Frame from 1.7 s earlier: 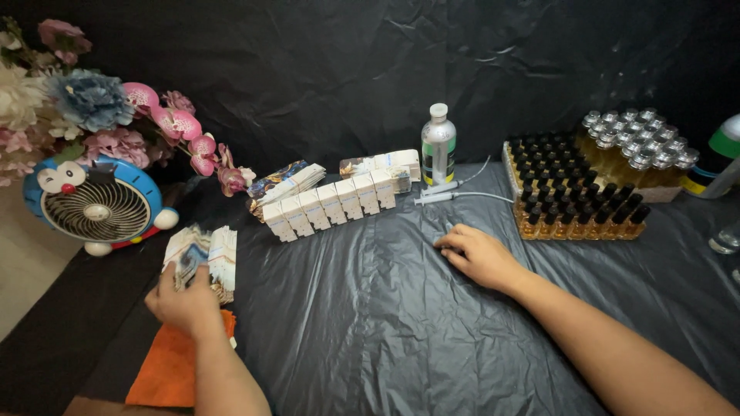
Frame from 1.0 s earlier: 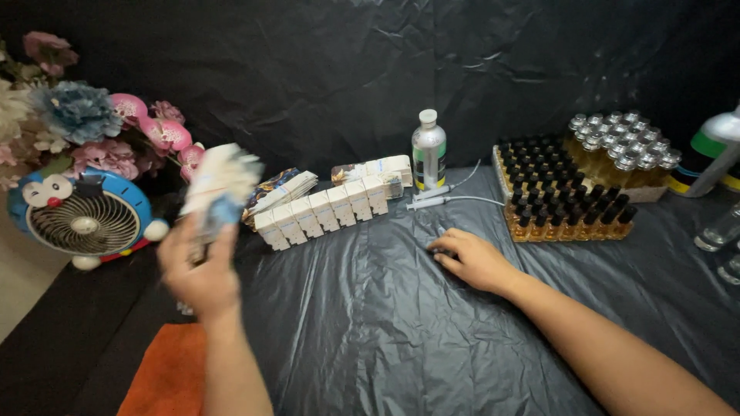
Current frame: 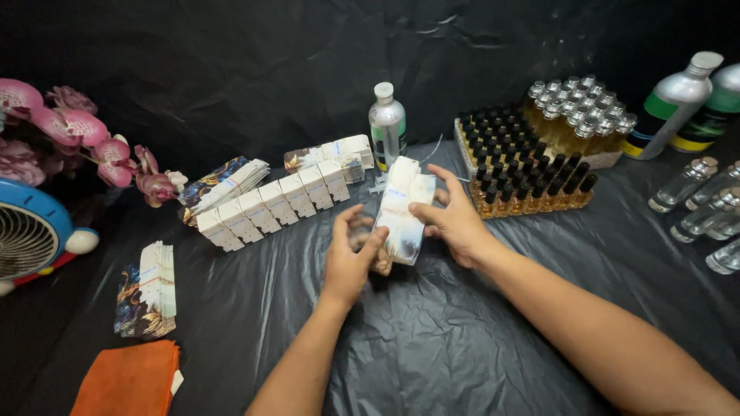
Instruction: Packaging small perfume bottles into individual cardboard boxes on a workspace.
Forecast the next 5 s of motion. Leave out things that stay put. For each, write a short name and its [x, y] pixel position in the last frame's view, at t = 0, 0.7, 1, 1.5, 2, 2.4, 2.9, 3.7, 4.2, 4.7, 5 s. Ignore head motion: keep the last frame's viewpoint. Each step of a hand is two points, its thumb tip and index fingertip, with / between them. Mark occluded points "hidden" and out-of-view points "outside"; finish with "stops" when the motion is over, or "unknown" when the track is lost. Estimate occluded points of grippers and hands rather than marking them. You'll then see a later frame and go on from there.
stack of flat printed cartons: [401, 215] [372, 225] [387, 231] [390, 246] [375, 231] [386, 244] [378, 236] [376, 243] [373, 233] [369, 231] [366, 229]
thin red rubber band: [400, 213] [375, 219] [417, 198] hidden hidden hidden hidden hidden hidden hidden hidden
left hand: [386, 230]/[361, 207] [370, 231]/[369, 219] [384, 242]/[386, 234] [383, 257]/[388, 252] [360, 235]/[375, 241] [372, 258]/[378, 255] [360, 245]/[382, 246] [351, 241]/[373, 258] [349, 242]/[376, 244] [349, 242]/[372, 235] [344, 242]/[369, 237]
right hand: [408, 208]/[428, 167] [399, 219]/[399, 215] [419, 193]/[421, 196] [423, 197]/[420, 194] [421, 203]/[417, 201] [428, 194]/[428, 194] [423, 189]/[426, 190] [411, 197]/[408, 185] [436, 167]/[436, 160] [416, 193]/[416, 182] [423, 188]/[423, 179]

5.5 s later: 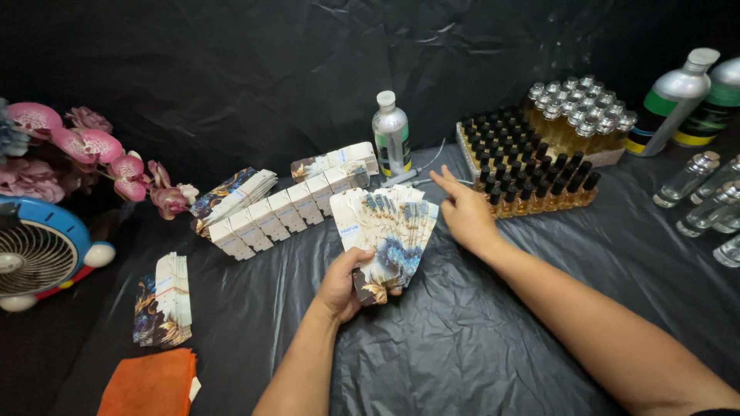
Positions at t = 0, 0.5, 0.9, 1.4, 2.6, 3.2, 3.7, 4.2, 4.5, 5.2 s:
stack of flat printed cartons: [384, 240] [399, 240] [397, 233] [419, 227] [435, 216] [431, 219] [432, 238] stops
single printed perfume carton: hidden hidden hidden hidden hidden [421, 211] [426, 207] [385, 192] [383, 215] [395, 236]
left hand: [376, 253]/[385, 248] [395, 257]/[391, 243] [400, 247]/[390, 232] [420, 237]/[401, 230] [435, 211]/[402, 203] [419, 230]/[402, 212] [405, 225]/[398, 215] [399, 217]/[376, 203] [388, 218]/[375, 192] [387, 235]/[415, 231]
right hand: [449, 207]/[429, 172] [423, 195]/[423, 188] [419, 184]/[442, 175] [425, 222]/[434, 188] [434, 212]/[438, 191] [425, 222]/[440, 184] [434, 204]/[440, 185] [412, 201]/[402, 188] [381, 255]/[371, 221] [401, 229]/[402, 180]

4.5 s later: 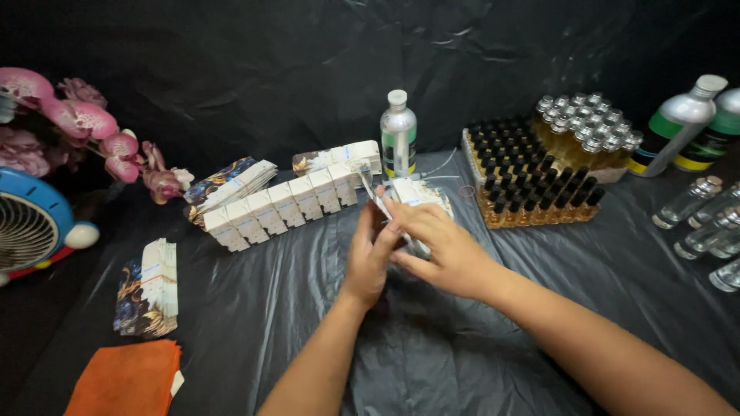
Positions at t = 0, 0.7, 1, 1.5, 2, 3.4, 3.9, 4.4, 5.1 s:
single printed perfume carton: [391, 215] [402, 238] [411, 243] [416, 227] [424, 215] [395, 219] [398, 226] [406, 239] [425, 237]
left hand: [395, 219]/[381, 191] [393, 236]/[421, 234] [409, 248]/[425, 237] [428, 246]/[420, 219] [430, 238]/[432, 240] [435, 241]/[384, 187] [413, 235]/[396, 201] [385, 230]/[384, 199] [435, 252]/[417, 205]
right hand: [387, 256]/[379, 220] [409, 231]/[413, 180] [424, 230]/[434, 224] [424, 211]/[444, 166] [413, 215]/[417, 190] [418, 207]/[424, 193] [422, 222]/[414, 181] [417, 227]/[412, 181] [434, 197]/[415, 190]

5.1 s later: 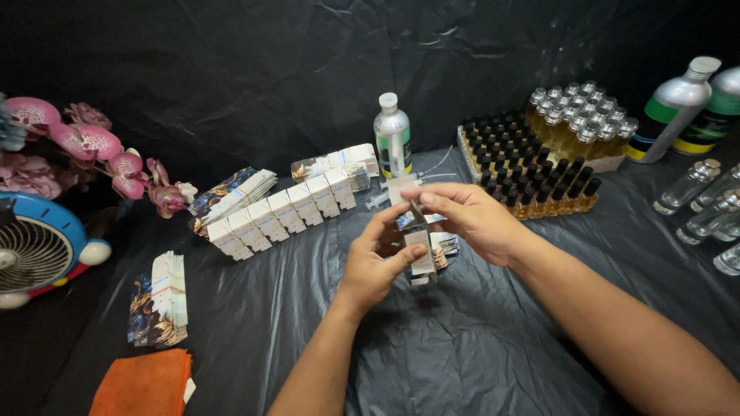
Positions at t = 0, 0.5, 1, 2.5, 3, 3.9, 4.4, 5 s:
single printed perfume carton: [416, 237] [416, 240] [431, 257] [425, 257] [421, 257] [412, 255] [385, 189] [399, 212]
left hand: [427, 251]/[408, 206] [425, 246]/[402, 208] [435, 257]/[424, 228] [430, 247]/[405, 218] [419, 244]/[393, 221] [355, 205]/[402, 214] [386, 216]/[387, 201] [407, 222]/[395, 211]
right hand: [422, 198]/[404, 191] [413, 211]/[403, 209] [420, 201]/[413, 174] [430, 201]/[408, 198] [420, 220]/[404, 209] [430, 219]/[412, 203] [417, 219]/[420, 185] [416, 213]/[419, 168]

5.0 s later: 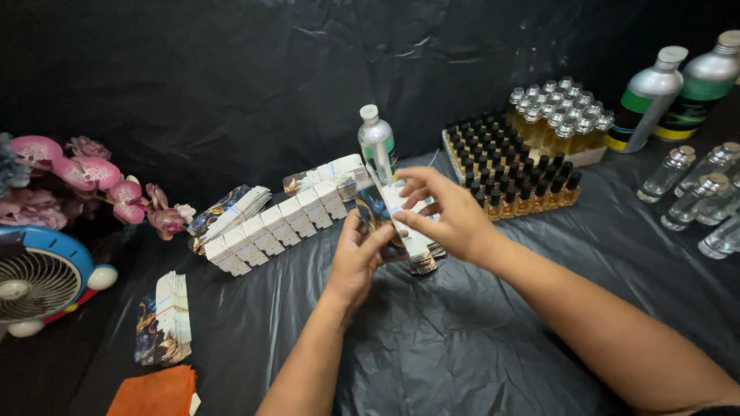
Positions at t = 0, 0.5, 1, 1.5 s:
single printed perfume carton: [383, 216] [404, 215] [403, 223] [385, 217]
left hand: [391, 226]/[381, 215] [424, 244]/[389, 214] [408, 249]/[400, 222] [397, 240]/[382, 217]
right hand: [398, 216]/[399, 173] [396, 228]/[403, 159] [406, 234]/[396, 165] [541, 129]/[542, 115]

